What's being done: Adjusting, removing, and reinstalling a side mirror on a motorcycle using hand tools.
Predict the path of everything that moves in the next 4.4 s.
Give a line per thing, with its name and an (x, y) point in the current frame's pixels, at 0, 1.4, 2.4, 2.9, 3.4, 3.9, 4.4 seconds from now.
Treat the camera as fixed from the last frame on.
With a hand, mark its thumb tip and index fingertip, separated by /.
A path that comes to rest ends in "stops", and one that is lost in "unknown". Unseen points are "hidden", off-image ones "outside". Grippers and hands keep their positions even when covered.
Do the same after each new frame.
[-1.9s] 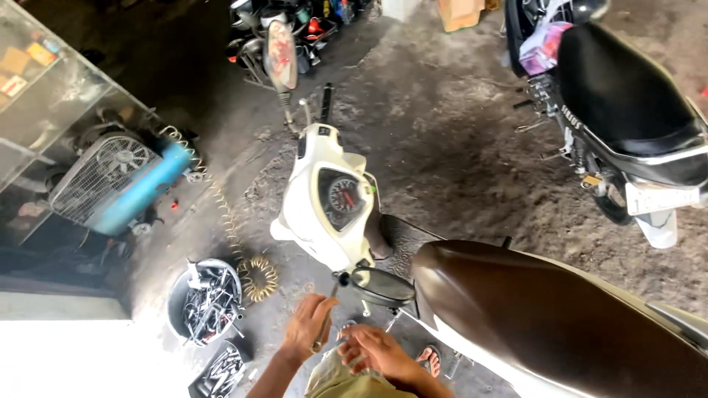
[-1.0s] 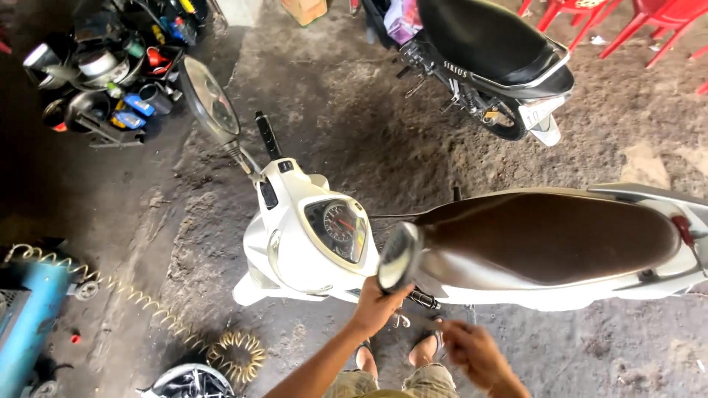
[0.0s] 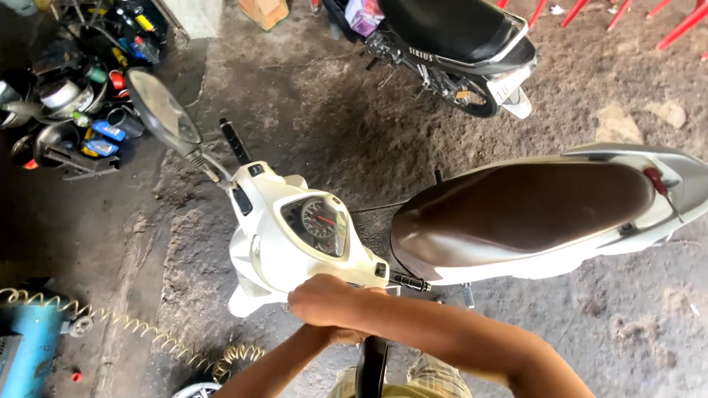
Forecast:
black side mirror: (372, 367) (441, 328) (346, 250) (310, 298) (347, 360) (369, 368) (446, 299)
metal wrench: hidden (364, 315) (443, 321) (450, 311) (457, 302) (455, 294) hidden
left hand: (388, 329)/(389, 319) outside/(387, 376) (371, 276)/(370, 267) (362, 288)/(361, 286) (386, 309)/(387, 310) (379, 328)/(377, 321) (420, 316)/(414, 298)
right hand: (307, 307)/(309, 304) (352, 373)/(360, 362) (415, 329)/(421, 331) (419, 277)/(432, 276) (404, 281)/(417, 276) (399, 285)/(415, 277) (403, 286)/(409, 268)

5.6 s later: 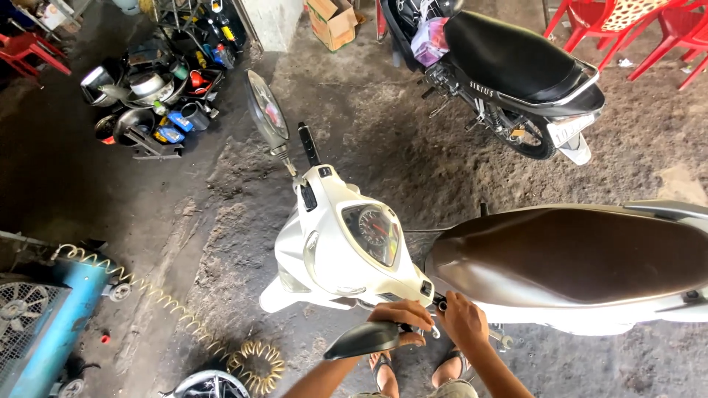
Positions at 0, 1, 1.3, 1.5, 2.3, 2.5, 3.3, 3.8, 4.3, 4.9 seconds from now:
black side mirror: (363, 339) (484, 292) (388, 263) (387, 264) (401, 332) (408, 347) (457, 262) (368, 284) (414, 365) (486, 367)
left hand: (423, 343)/(425, 328) (458, 303)/(456, 298) (421, 285)/(422, 279) (424, 316)/(436, 278) (434, 341)/(440, 324) (439, 338)/(427, 324) (455, 289)/(447, 269) (418, 319)/(419, 284) (434, 341)/(429, 332) (449, 332)/(442, 322)

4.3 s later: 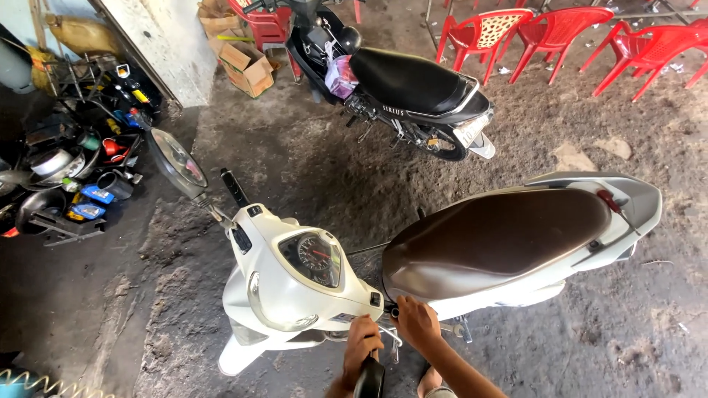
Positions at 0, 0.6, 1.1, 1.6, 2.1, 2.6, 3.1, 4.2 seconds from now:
black side mirror: (370, 380) (437, 360) (304, 325) (334, 389) (416, 383) (307, 325) (330, 383) (398, 314)
left hand: (383, 350)/(377, 343) (398, 337)/(390, 329) (352, 319)/(346, 305) (376, 348)/(371, 347) (386, 351)/(394, 338) (360, 322)/(349, 307) (376, 338)/(370, 337) (381, 349)/(378, 347)

